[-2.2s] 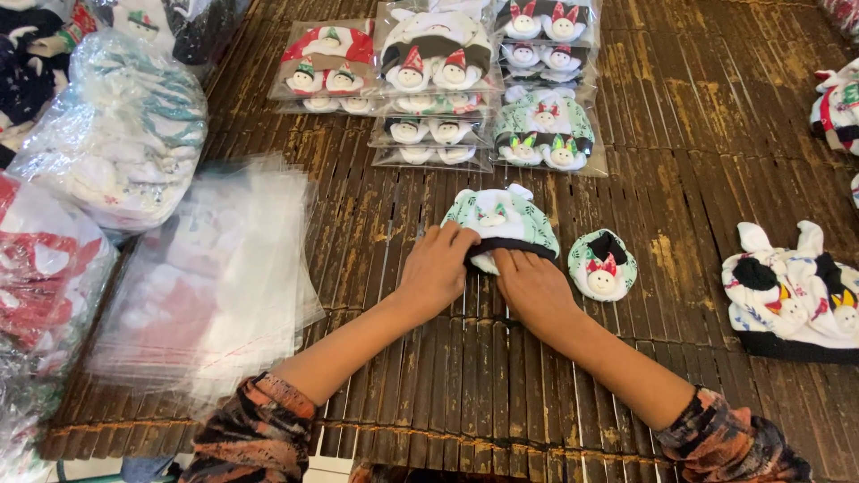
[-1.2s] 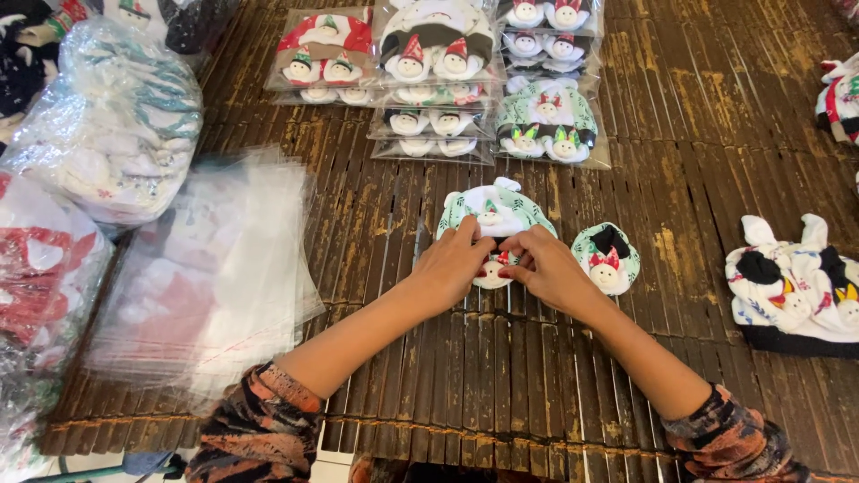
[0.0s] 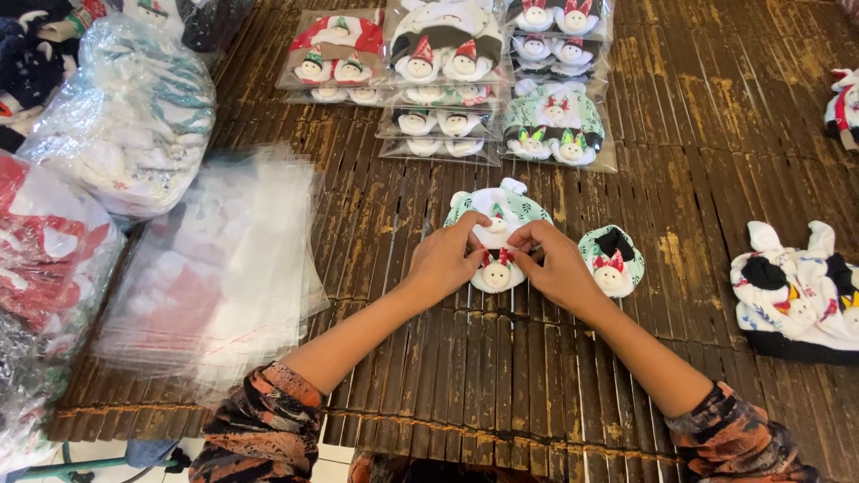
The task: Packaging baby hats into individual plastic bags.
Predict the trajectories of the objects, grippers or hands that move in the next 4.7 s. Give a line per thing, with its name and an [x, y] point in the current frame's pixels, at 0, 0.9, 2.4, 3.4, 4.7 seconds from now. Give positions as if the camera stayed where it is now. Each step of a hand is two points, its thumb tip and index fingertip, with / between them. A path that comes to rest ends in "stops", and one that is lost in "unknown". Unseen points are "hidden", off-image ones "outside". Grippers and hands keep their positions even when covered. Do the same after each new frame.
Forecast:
left hand: [478, 258]/[485, 229] [495, 298]/[507, 289] [495, 263]/[492, 253] [481, 276]/[477, 261] [525, 256]/[522, 251]
right hand: [514, 257]/[512, 244] [539, 274]/[533, 255] [515, 262]/[511, 255] [513, 264]/[507, 257] [628, 257]/[630, 260]

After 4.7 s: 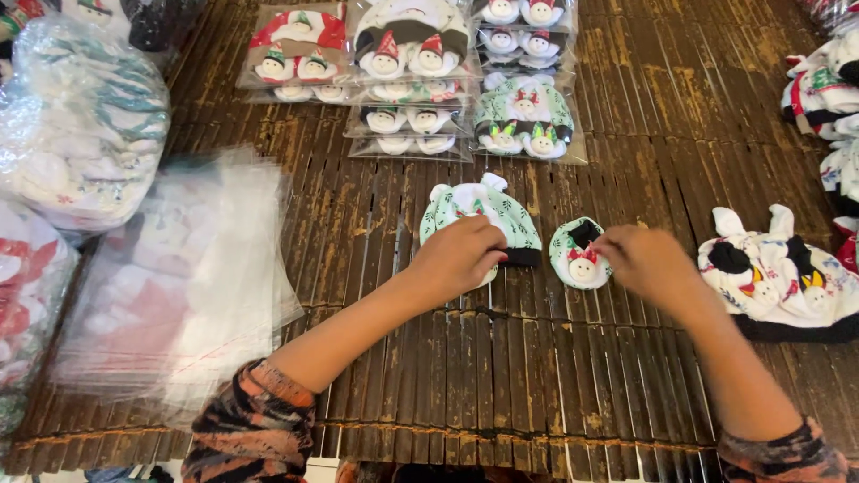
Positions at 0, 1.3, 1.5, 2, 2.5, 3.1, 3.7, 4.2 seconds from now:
mint baby bootie with red-eared face: [581, 255] [495, 269] [503, 260] [516, 261] [514, 267] stops
left hand: [500, 254]/[497, 249] [510, 228]/[508, 226] [515, 232]/[513, 232] [500, 244]/[503, 240] [490, 264]/[512, 238] [500, 254]/[515, 244] [509, 259]/[507, 241] [509, 259]/[505, 255]
right hand: [600, 249]/[602, 251] [500, 275]/[488, 258] [491, 265]/[483, 253] [550, 279]/[522, 263] [537, 252]/[537, 240] [538, 269]/[539, 256] [537, 259]/[537, 245] [535, 258]/[533, 257]

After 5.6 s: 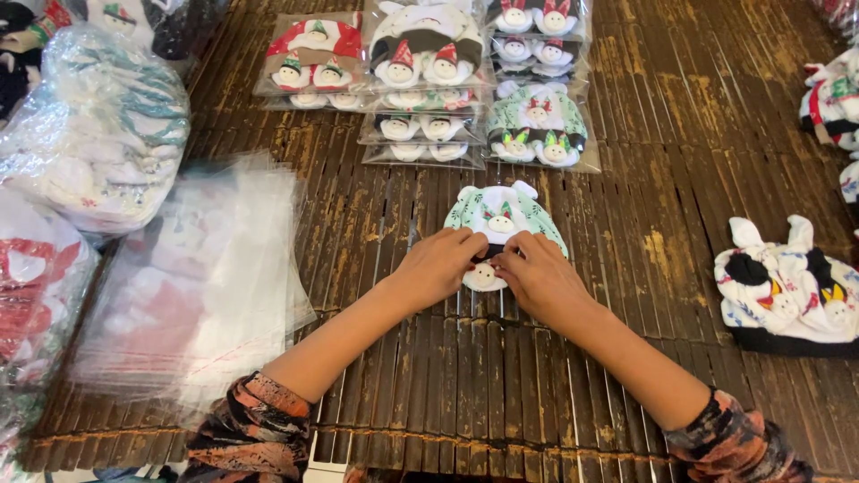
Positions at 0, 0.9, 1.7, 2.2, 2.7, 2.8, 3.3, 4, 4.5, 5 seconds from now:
mint baby bootie with red-eared face: hidden hidden [518, 273] [518, 273] [524, 275] [524, 274] [525, 268] [529, 259] hidden hidden
clear plastic bag: hidden hidden hidden hidden hidden hidden [203, 268] [416, 285] [431, 253] [454, 237]
left hand: [470, 258]/[477, 253] [470, 253]/[476, 253] [469, 257]/[469, 256] [480, 250]/[489, 244] [488, 250]/[480, 249] [468, 237]/[469, 236] [270, 259]/[263, 234] [437, 207]/[442, 181] [521, 302]/[498, 276] [437, 272]/[446, 258]
right hand: [500, 270]/[502, 265] [497, 271]/[502, 270] [502, 258]/[501, 253] [561, 245]/[554, 239] [536, 268]/[534, 264] [539, 266]/[535, 262] [550, 245]/[546, 245] [477, 296]/[456, 251] [502, 262]/[511, 270] [498, 285]/[502, 287]

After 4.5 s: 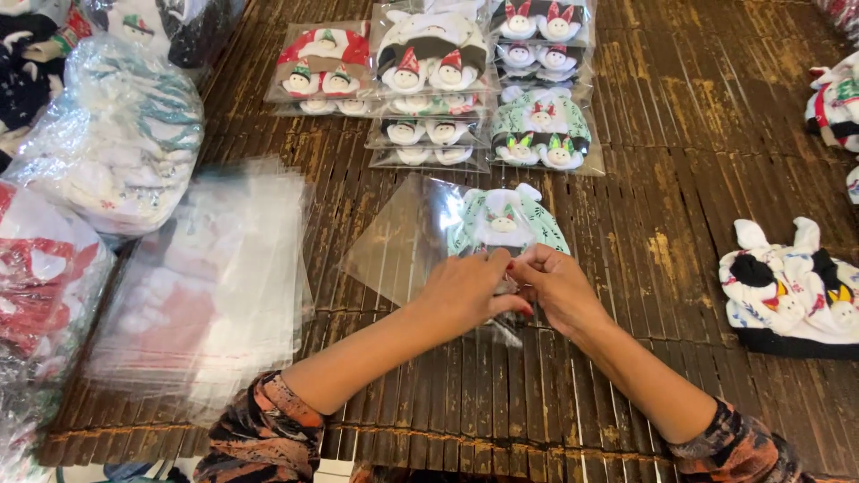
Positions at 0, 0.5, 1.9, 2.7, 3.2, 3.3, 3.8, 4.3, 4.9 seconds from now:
mint green baby hat with black brim: [505, 223] [505, 223] [562, 273] [564, 267] [654, 226] [614, 234] [560, 271] [547, 262] [528, 258]
mint baby bootie with red-eared face: [484, 270] [484, 270] [579, 329] hidden hidden hidden hidden hidden [521, 323]
mint baby bootie with red-eared face: hidden hidden [613, 295] [650, 304] [680, 311] [642, 315] [611, 327] [576, 312] [557, 305]
clear plastic bag: [436, 252] [458, 236] [487, 221] [488, 223] [469, 226] [466, 220] [473, 222] [474, 230] [484, 237]
left hand: [525, 299]/[501, 274] [442, 270]/[450, 256] [545, 257]/[554, 229] [547, 264]/[544, 256] [519, 252]/[522, 251] [526, 261]/[527, 252] [523, 235]/[529, 233] [540, 249]/[551, 244] [529, 277]/[532, 274]
right hand: [506, 261]/[515, 268] [501, 283]/[505, 285] [601, 265]/[597, 256] [577, 313]/[573, 282] [682, 293]/[686, 239] [644, 299]/[642, 248] [583, 309]/[584, 285] [549, 296]/[554, 271] [553, 290]/[582, 267]

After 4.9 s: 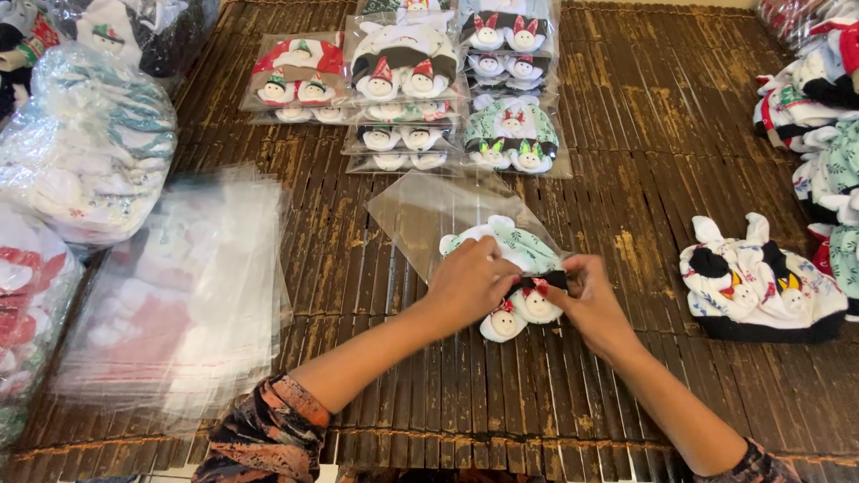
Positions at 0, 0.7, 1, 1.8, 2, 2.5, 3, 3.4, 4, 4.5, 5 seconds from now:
mint green baby hat with black brim: [507, 258] [508, 257] [507, 258] [501, 245] [502, 246] [494, 236] [498, 258] [494, 255] [498, 241] [487, 236] [497, 260]
mint baby bootie with red-eared face: [503, 322] [480, 313] [481, 312] [485, 299] [486, 300] [494, 290] [494, 316] [489, 310] [492, 297] hidden hidden
mint baby bootie with red-eared face: [537, 303] [523, 318] [528, 318] [528, 298] [530, 297] [531, 274] [533, 305] [528, 304] [532, 285] [529, 271] hidden
clear plastic bag: [466, 239] [499, 241] [499, 241] [488, 236] [489, 239] [482, 234] [487, 252] [482, 250] [491, 244] [487, 242] [497, 271]
left hand: [509, 276]/[512, 274] [489, 324]/[508, 261] [473, 326]/[475, 263] [471, 308]/[478, 271] [483, 324]/[484, 263] [485, 306]/[494, 258] [470, 322]/[491, 302] [479, 321]/[486, 290] [491, 300]/[493, 257] [498, 311]/[519, 285] [499, 355]/[532, 316]
right hand: [533, 289]/[560, 266] [555, 307]/[552, 267] [567, 322]/[547, 270] [545, 301]/[555, 258] [539, 320]/[557, 237] [536, 299]/[539, 226] [540, 324]/[535, 284] [535, 315]/[522, 269] [557, 335]/[547, 329] [490, 303]/[481, 263] [493, 343]/[489, 291]

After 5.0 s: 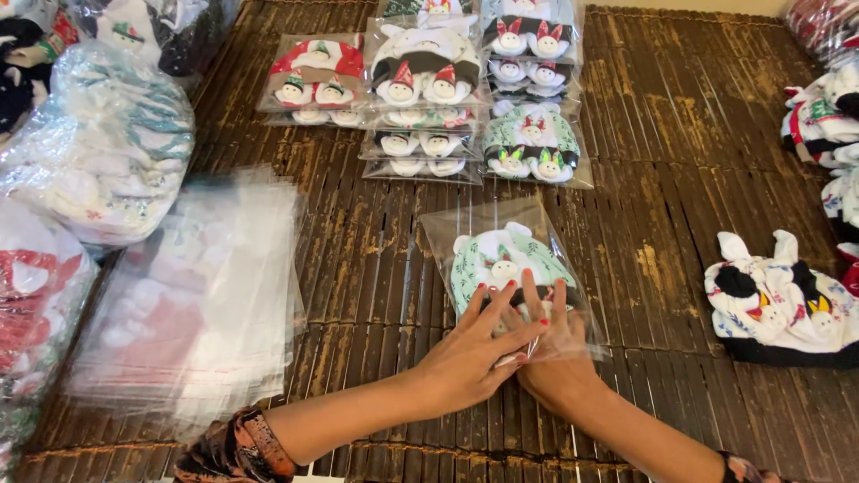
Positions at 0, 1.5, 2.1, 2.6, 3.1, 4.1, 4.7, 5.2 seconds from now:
mint green baby hat with black brim: [510, 267] [505, 226] [504, 224] stops
clear plastic bag: [510, 278] [506, 256] stops
left hand: [512, 364]/[546, 325] [471, 270]/[483, 245] [467, 264]/[483, 242] [466, 263]/[478, 237] [468, 262]/[472, 242] [466, 264]/[477, 245] [465, 265]/[478, 245] [444, 254]/[439, 218]
right hand: [504, 351]/[501, 297] [504, 269]/[504, 250] [496, 269]/[494, 267] [517, 298]/[500, 243] [483, 297]/[482, 256] [500, 290]/[492, 264] [505, 299]/[502, 251] [616, 341]/[599, 350]

